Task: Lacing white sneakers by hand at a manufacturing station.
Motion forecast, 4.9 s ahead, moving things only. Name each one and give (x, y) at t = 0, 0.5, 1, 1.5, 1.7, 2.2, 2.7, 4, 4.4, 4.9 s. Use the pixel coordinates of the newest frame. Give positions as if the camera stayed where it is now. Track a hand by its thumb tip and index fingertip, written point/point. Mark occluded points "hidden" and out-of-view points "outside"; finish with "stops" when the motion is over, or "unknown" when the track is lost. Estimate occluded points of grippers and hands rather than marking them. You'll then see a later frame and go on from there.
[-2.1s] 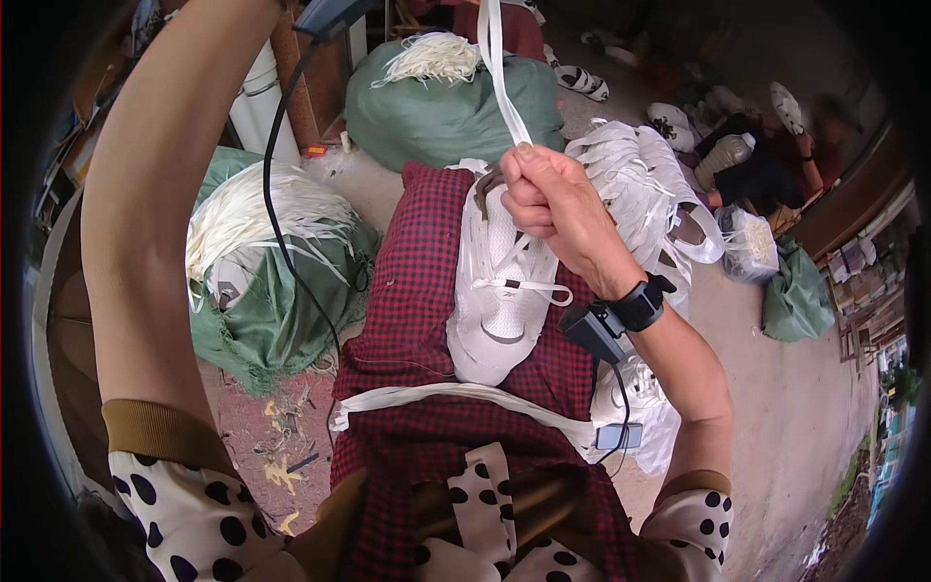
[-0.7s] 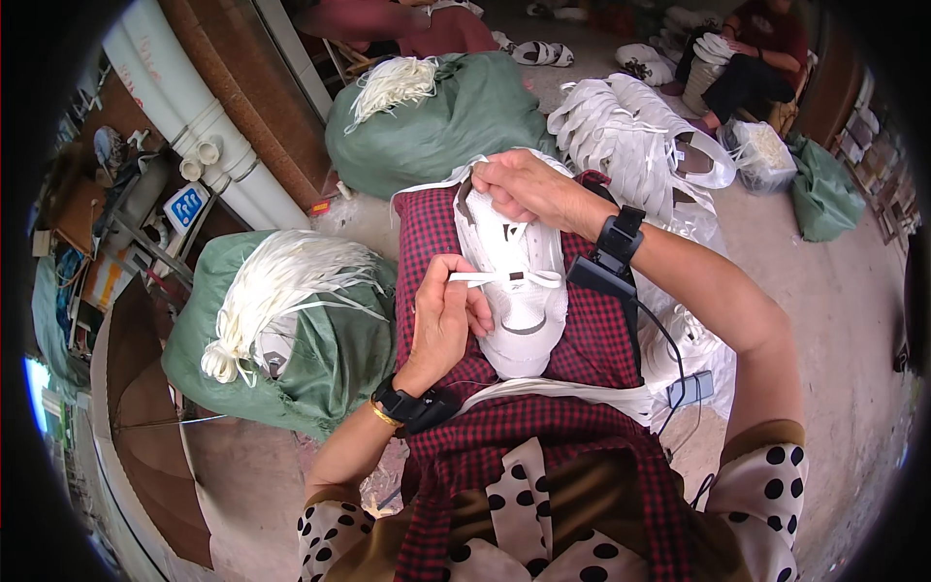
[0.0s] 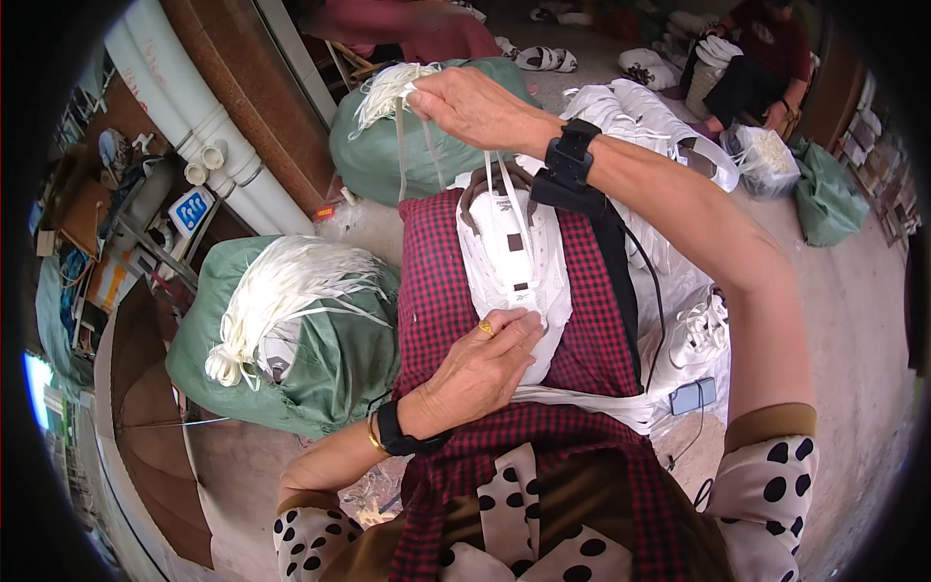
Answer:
white shoelace: (509, 196) (506, 216) (363, 341) (560, 177) (540, 185) (518, 200) (507, 266) (512, 274) (507, 293) (518, 270)
left hand: (524, 362)/(545, 330) (496, 278)/(489, 259) (513, 301)/(515, 278) (434, 246)/(442, 235) (458, 249)/(466, 241) (506, 270)/(507, 261) (269, 231)/(281, 221) (238, 286)/(238, 277) (130, 341)/(125, 327) (296, 253)/(301, 239)
right hand: (414, 104)/(436, 117) (431, 98)/(443, 140) (373, 352)/(409, 384) unknown

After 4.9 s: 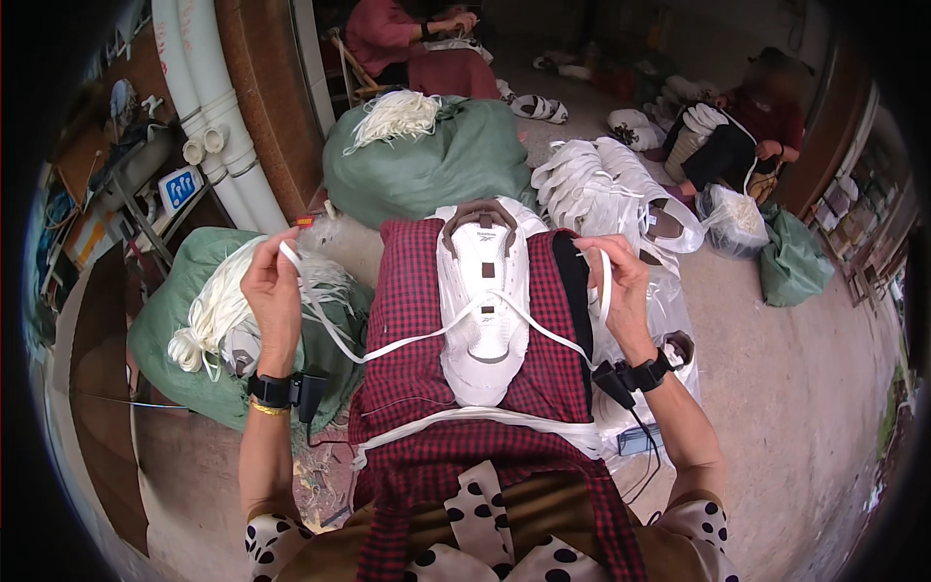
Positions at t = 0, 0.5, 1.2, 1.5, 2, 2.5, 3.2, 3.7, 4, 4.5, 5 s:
white shoelace: (487, 295) (483, 301) (488, 299) (487, 300) (484, 298) (486, 301) (483, 303) (496, 315) (475, 302) (478, 288) (483, 292)
left hand: (284, 247)/(290, 235) (443, 295)/(447, 285) (455, 296)/(451, 290) (446, 298)/(458, 283) (442, 290)/(447, 291) (460, 289)/(453, 285) (472, 247)/(480, 230) (494, 287)/(496, 281) (359, 260)/(355, 259) (336, 242)/(328, 216) (447, 280)/(431, 282)
right hand: (589, 254)/(581, 246) (517, 291)/(513, 283) (506, 293)/(508, 277) (522, 295)/(504, 280) (525, 290)/(513, 286) (488, 264)/(510, 285) (492, 233)/(481, 249) (484, 273)/(468, 270) (549, 201)/(536, 218) (607, 259)/(608, 238) (508, 299)/(514, 292)

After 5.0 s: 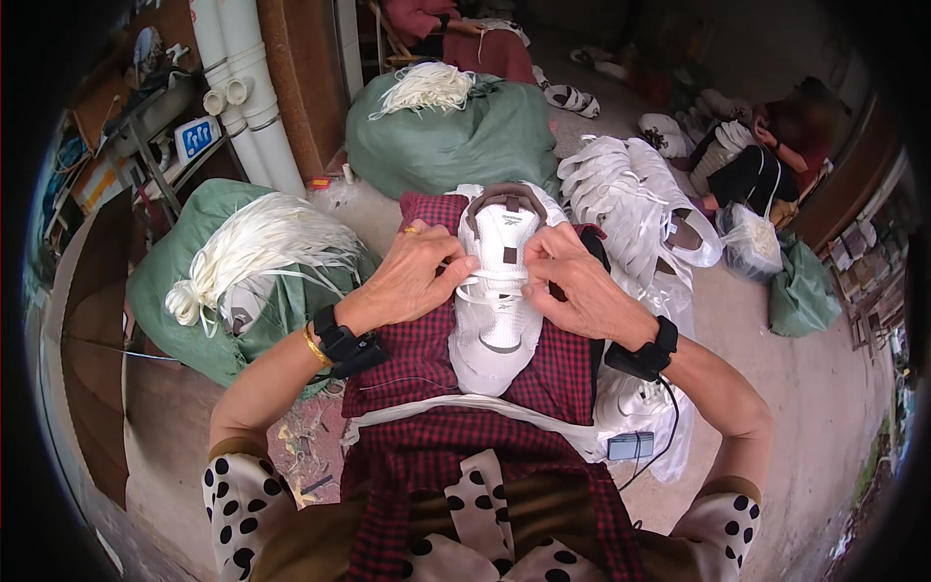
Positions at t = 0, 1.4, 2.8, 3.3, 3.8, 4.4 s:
left hand: (468, 263)/(450, 263) (485, 292)/(481, 284) (325, 231)/(329, 221) (128, 210)/(132, 190) (215, 186)/(217, 164) (467, 258)/(470, 247)
right hand: (529, 292)/(536, 285) (533, 271)/(547, 281) (635, 288)/(639, 280) (827, 267)/(827, 257) (721, 271)/(716, 258) (545, 276)/(549, 272)

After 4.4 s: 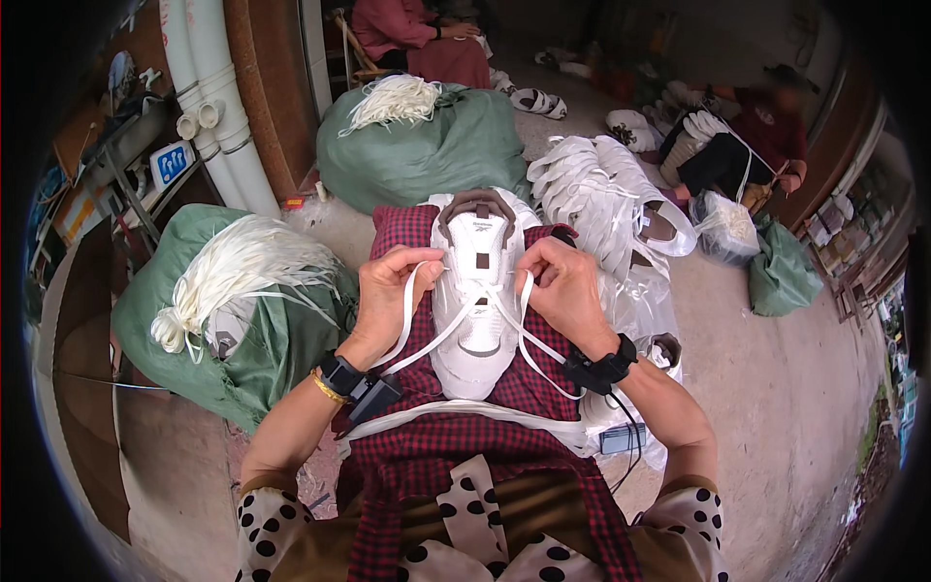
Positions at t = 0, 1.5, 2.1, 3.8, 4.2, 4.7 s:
white shoelace: (483, 294) (463, 306) (481, 287) (469, 266) (477, 280) (478, 285)
left hand: (440, 267)/(442, 256) (447, 274)/(449, 228) (438, 268)/(454, 257) (403, 198)/(405, 204) (470, 219)/(469, 218) (464, 210)/(461, 210)
right hand: (519, 278)/(522, 274) (455, 267)/(451, 231) (597, 205)/(593, 178) (479, 228)/(464, 212) (450, 247)/(442, 243) (495, 209)/(479, 229)

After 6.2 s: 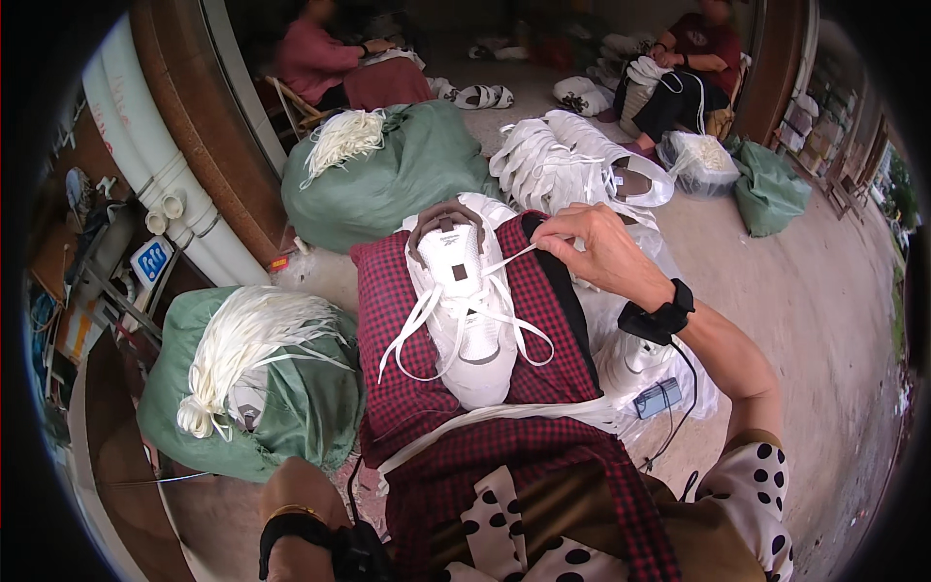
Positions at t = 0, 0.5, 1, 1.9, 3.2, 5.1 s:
right hand: (544, 241)/(543, 236) (563, 200)/(556, 194) (544, 192)/(521, 199) (476, 266)/(476, 262) (469, 270)/(474, 260) unknown

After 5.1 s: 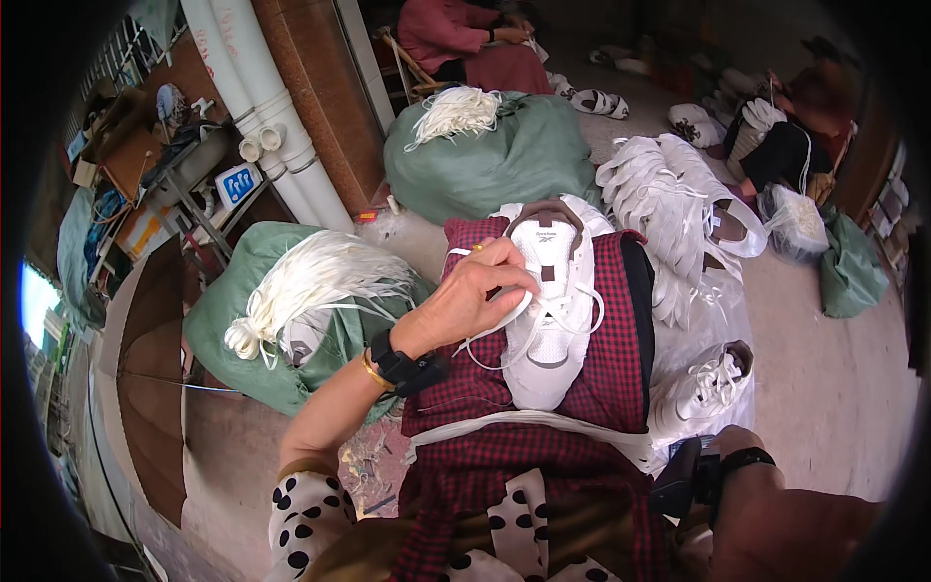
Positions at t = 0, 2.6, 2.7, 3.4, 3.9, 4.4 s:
white shoelace: (538, 306) (554, 306) (531, 309) (507, 288) (540, 296) (524, 284)
left hand: (514, 296)/(532, 289) (537, 319)/(552, 311) (516, 314)/(533, 309) (402, 215)/(431, 204) (525, 277)/(534, 270) (509, 286)/(504, 288)

